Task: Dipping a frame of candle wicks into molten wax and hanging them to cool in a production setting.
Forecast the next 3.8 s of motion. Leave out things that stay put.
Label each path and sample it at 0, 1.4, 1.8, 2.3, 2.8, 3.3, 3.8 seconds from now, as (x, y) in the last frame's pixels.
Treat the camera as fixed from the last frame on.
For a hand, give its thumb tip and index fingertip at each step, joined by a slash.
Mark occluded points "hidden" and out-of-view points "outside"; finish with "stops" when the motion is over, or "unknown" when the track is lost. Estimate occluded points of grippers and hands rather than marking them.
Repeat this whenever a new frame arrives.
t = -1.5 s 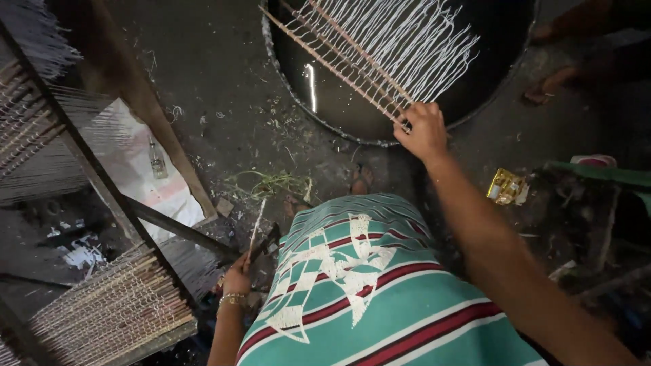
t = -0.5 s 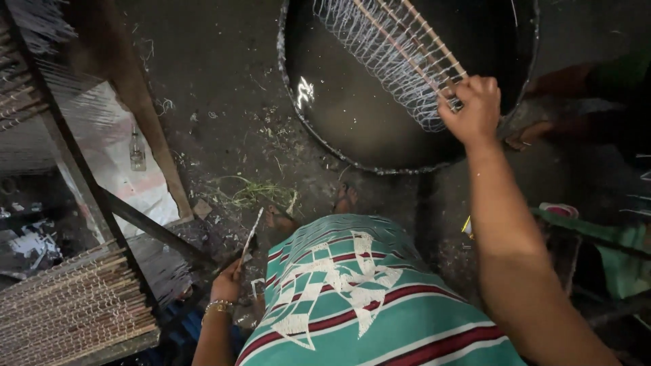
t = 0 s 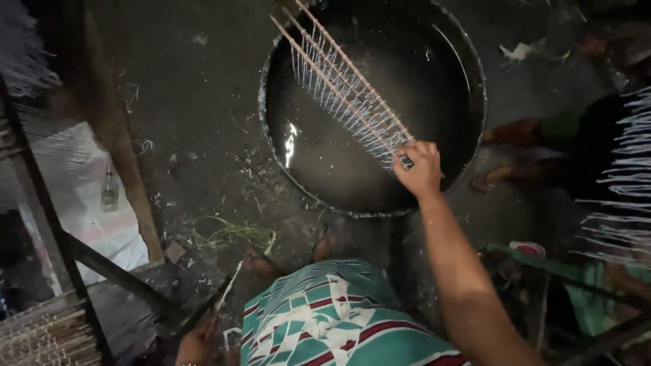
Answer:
wooden rods with hanging wicks: (344, 83) (350, 89) (355, 97) (358, 107) (359, 104) (400, 44) outside
wax-coated stick: (219, 305) (224, 309) (224, 305) (221, 312) (229, 266) (325, 165) (370, 110)
left hand: (217, 327)/(219, 314) (219, 326)/(221, 317) (218, 323)/(221, 320) (217, 335)/(219, 321) (218, 289)/(224, 273) (311, 182)/(317, 165) (358, 130)/(364, 114)
right hand: (396, 156)/(399, 148) (390, 158)/(389, 153) (388, 157)/(390, 155) (384, 159)/(387, 154) (404, 153)/(406, 146) (499, 111)/(505, 92) (544, 80)/(552, 63)

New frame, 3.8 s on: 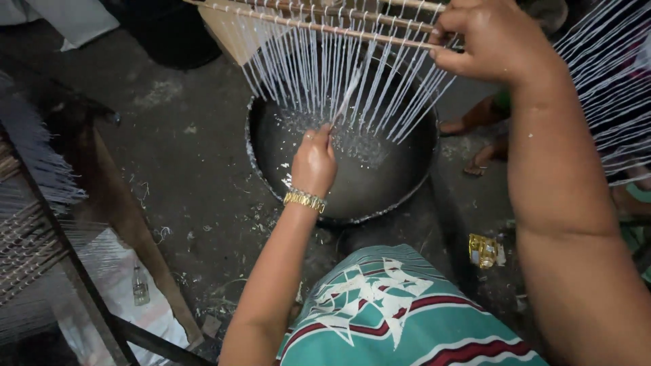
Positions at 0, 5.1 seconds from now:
wax-coated stick: (334, 122) (287, 188)
left hand: (329, 139)/(331, 127) (282, 207)/(285, 191)

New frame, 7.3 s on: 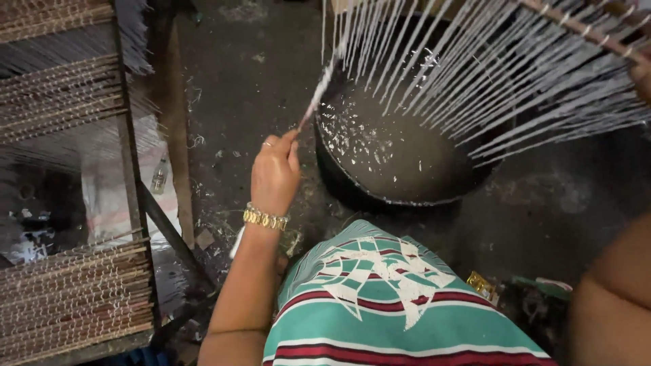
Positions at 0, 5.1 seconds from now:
wax-coated stick: (299, 130) (83, 323)
left hand: (294, 145)/(295, 135) (85, 339)/(91, 336)

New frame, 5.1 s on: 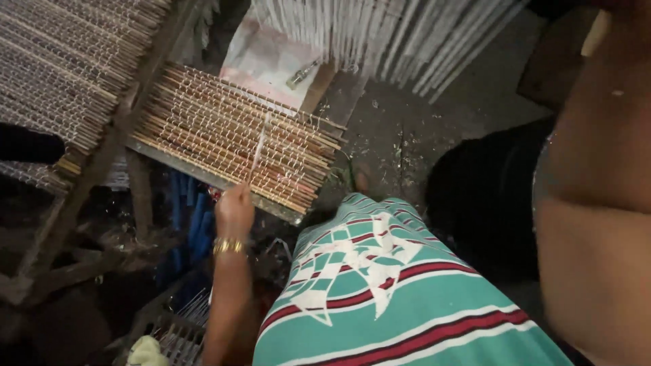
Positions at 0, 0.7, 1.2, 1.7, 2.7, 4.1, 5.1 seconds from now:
wooden rods with hanging wicks: hidden outside outside (319, 8) (320, 2) (256, 25) hidden
wax-coated stick: (250, 175) (282, 145) (310, 120) (304, 144) (286, 170) hidden hidden
left hand: (247, 189)/(247, 188) (321, 109)/(323, 111) (353, 80)/(345, 81) (349, 105)/(343, 98) (285, 181)/(286, 158) unknown

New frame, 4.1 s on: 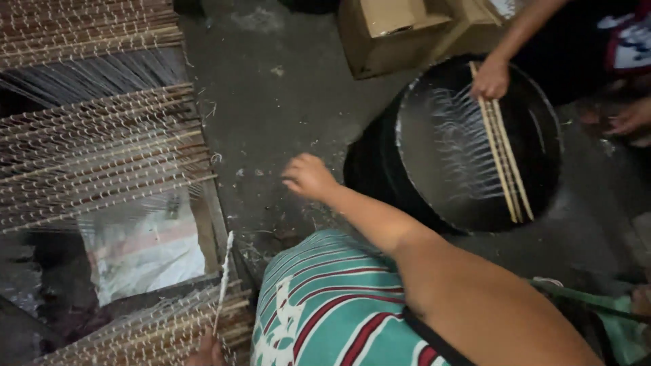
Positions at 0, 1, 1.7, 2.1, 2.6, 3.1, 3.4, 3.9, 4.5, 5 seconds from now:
wooden rods with hanging wicks: hidden hidden (174, 221) (181, 221) (182, 221) (173, 218) (167, 216) (162, 167) (336, 117) (460, 223)
wax-coated stick: hidden hidden outside outside outside outside outside outside outside (394, 264)
right hand: (282, 187)/(286, 180) (253, 230)/(250, 217) (237, 208)/(223, 202) (240, 223)/(228, 214) (232, 221)/(226, 215) (213, 224)/(215, 215) (216, 218)/(220, 210) (214, 177)/(216, 162) (488, 133)/(489, 113) (592, 287)/(602, 280)

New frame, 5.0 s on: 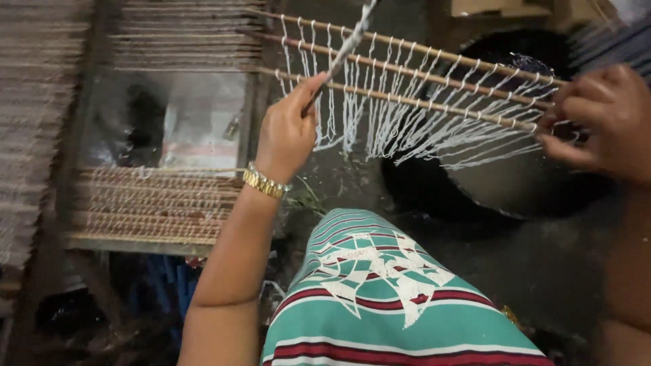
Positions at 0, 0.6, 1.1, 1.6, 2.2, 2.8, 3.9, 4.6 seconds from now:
wooden rods with hanging wicks: (407, 91) (482, 110) (502, 114) (520, 122) (537, 130) (529, 141) (565, 113) (568, 105)
wax-coated stick: (320, 86) (410, 73) (464, 77) (486, 90) (536, 98) (554, 105) (599, 130) (581, 127)
left hand: (303, 110)/(324, 74) (390, 120)/(407, 82) (437, 98)/(471, 75) (453, 101)/(495, 76) (505, 103)/(549, 80) (530, 107)/(563, 91) (554, 133)/(603, 117) (548, 129)/(595, 108)
right hand: (536, 134)/(546, 126) (617, 188)/(631, 171) (610, 215)/(622, 207) (620, 232)/(634, 228) (642, 228)/outside (621, 242)/(640, 237) (637, 220)/(647, 219) (644, 219)/outside

